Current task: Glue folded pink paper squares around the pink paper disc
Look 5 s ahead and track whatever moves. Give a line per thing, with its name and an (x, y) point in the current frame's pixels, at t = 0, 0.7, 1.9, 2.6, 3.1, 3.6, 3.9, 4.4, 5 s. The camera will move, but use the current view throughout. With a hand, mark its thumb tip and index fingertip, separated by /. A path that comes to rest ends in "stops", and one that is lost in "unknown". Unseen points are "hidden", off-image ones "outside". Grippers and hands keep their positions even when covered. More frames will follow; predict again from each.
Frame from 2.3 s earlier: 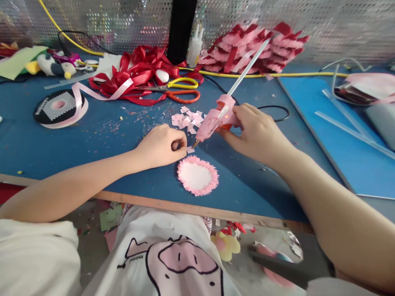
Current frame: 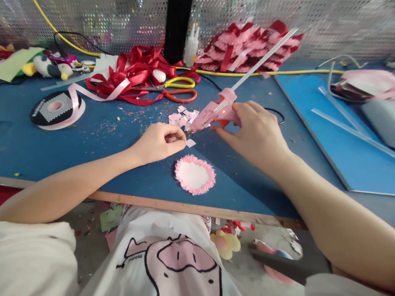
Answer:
pink hot glue gun: (216, 112) (238, 110) stops
small pink paper square: (190, 143) (191, 143) (196, 148) (203, 145) (202, 146) (198, 149) (195, 151) (195, 145) (199, 143)
left hand: (182, 144)/(181, 148) (184, 145)/(180, 148) (186, 151)/(190, 151) (201, 150)/(198, 148) (196, 147)/(196, 150) (188, 145)/(193, 149) (187, 148)/(188, 152) (187, 145)/(188, 149) (202, 146)/(198, 145)
right hand: (216, 128)/(231, 122) (235, 115)/(242, 111) (197, 150)/(196, 150) (202, 147)/(199, 148) (200, 149)/(199, 151) (199, 150)/(197, 152) (199, 154)/(194, 153) (195, 148)/(192, 145) (198, 143)/(198, 142)

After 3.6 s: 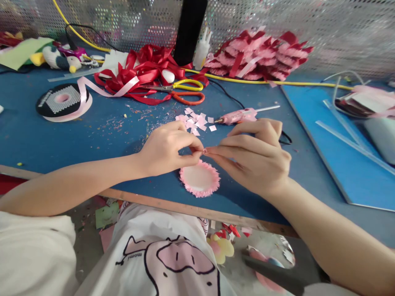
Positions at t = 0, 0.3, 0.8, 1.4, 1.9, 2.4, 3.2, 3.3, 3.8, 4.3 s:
small pink paper square: (204, 151) (201, 153) (201, 147) (206, 145) (197, 146) (195, 144) (204, 145) (200, 145) (199, 144) (196, 145)
left hand: (194, 146)/(199, 151) (193, 149)/(194, 154) (194, 146)/(194, 150) (211, 148)/(205, 147) (199, 155)/(194, 149) (193, 152)/(190, 151) (204, 151)/(198, 148) (204, 145)/(197, 140) (203, 150)/(196, 134) (197, 150)/(192, 131)
right hand: (205, 152)/(203, 155) (205, 156)/(200, 155) (201, 150)/(198, 147) (205, 145)/(205, 144) (200, 148)/(195, 148) (193, 149)/(192, 138) (207, 140)/(207, 145) (207, 139)/(206, 143) (202, 145)/(198, 142) (197, 147)/(194, 140)

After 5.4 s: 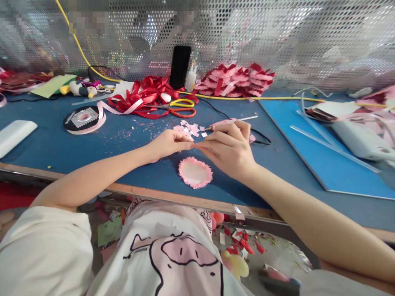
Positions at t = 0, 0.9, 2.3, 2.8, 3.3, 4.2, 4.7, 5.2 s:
pink hot glue gun: (230, 123) (230, 123) (213, 129) (213, 130) (214, 131) (234, 122) (236, 124) (236, 124)
pink fringed paper disc: (195, 172) (188, 163) stops
small pink paper square: (194, 146) (185, 130) (188, 141) (189, 141) (189, 141) (192, 144) (195, 144) (196, 142)
left hand: (196, 147)/(192, 149) (185, 131)/(182, 136) (187, 141)/(186, 142) (188, 141)/(186, 143) (188, 142)/(187, 143) (190, 143)/(186, 148) (195, 145)/(193, 148) (197, 143)/(194, 147)
right hand: (197, 146)/(193, 144) (194, 176)/(191, 169) (215, 131)/(223, 131) (217, 130)/(219, 130) (217, 130)/(218, 129) (230, 126)/(239, 125) (195, 146)/(195, 144) (197, 142)/(197, 141)

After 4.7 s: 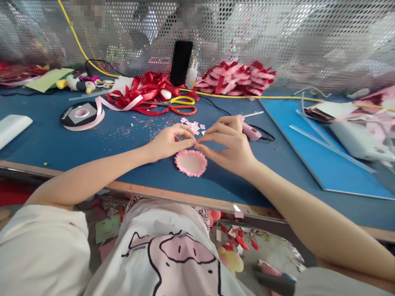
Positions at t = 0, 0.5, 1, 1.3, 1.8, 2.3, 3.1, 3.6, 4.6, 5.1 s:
pink fringed paper disc: (191, 162) (191, 162) (191, 162) (192, 163) (192, 163) (192, 163) (192, 163) (192, 164) (186, 171) (186, 171)
small pink paper square: (196, 142) (197, 140) (198, 147) (196, 151) (194, 152) (194, 151) (194, 150) (194, 152) hidden hidden
left hand: (195, 143)/(193, 146) (198, 142)/(194, 145) (189, 150)/(192, 144) (184, 156)/(191, 149) (183, 157)/(191, 149) (183, 156)/(192, 149) (183, 156)/(192, 150) (183, 156)/(193, 151) (186, 142)/(190, 144) (174, 132)/(181, 128)
right hand: (196, 145)/(196, 142) (198, 140)/(198, 139) (200, 143)/(200, 146) (197, 150)/(197, 153) (196, 150)/(195, 153) (197, 150)/(194, 153) (197, 151)/(198, 154) (197, 151)/(199, 154) (197, 151)/(199, 161) (203, 138)/(208, 141)

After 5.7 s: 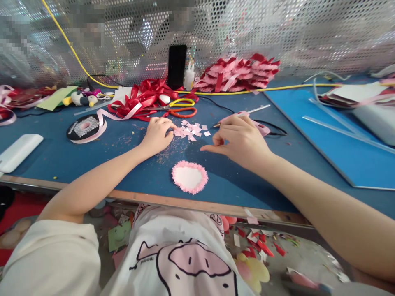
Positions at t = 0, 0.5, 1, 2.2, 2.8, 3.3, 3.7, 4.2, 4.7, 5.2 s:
small pink paper square: (177, 131) (178, 130) (178, 128) (180, 129) (188, 131) (195, 134) (194, 133) hidden hidden hidden
left hand: (170, 131)/(176, 131) (175, 134)/(175, 134) (174, 127)/(175, 131) (175, 132)/(178, 127) (179, 134)/(188, 134) (192, 143)/(202, 130) (190, 142)/(202, 130) (188, 144)/(203, 131) stops
right hand: (201, 146)/(217, 147) (207, 139)/(212, 143) (209, 139)/(206, 143) (204, 141)/(214, 145) (204, 141)/(204, 145) (203, 143)/(198, 146) (200, 145)/(195, 149) (199, 147)/(192, 149) (200, 147)/(192, 148) (202, 148)/(192, 152)

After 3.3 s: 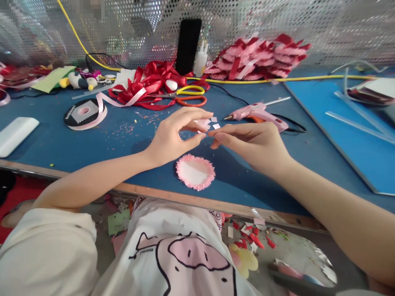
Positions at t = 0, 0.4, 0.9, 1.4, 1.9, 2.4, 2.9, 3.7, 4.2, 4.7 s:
small pink paper square: (204, 125) (203, 124) hidden hidden hidden hidden hidden hidden (190, 143) (190, 143)
left hand: (200, 135)/(213, 121) (198, 134)/(213, 121) (195, 136)/(214, 121) (195, 138)/(214, 120) (194, 136)/(217, 120) (192, 136)/(220, 120) (195, 134)/(218, 117) (204, 135)/(201, 133) (210, 138)/(202, 138) (205, 135)/(199, 140)
right hand: (213, 135)/(206, 138) (210, 137)/(203, 142) (208, 140)/(199, 141) (209, 139)/(199, 140) (211, 141)/(199, 145) (209, 144)/(198, 149) (212, 137)/(207, 138) (214, 137)/(215, 135) (212, 140)/(210, 142) (208, 143)/(206, 143)

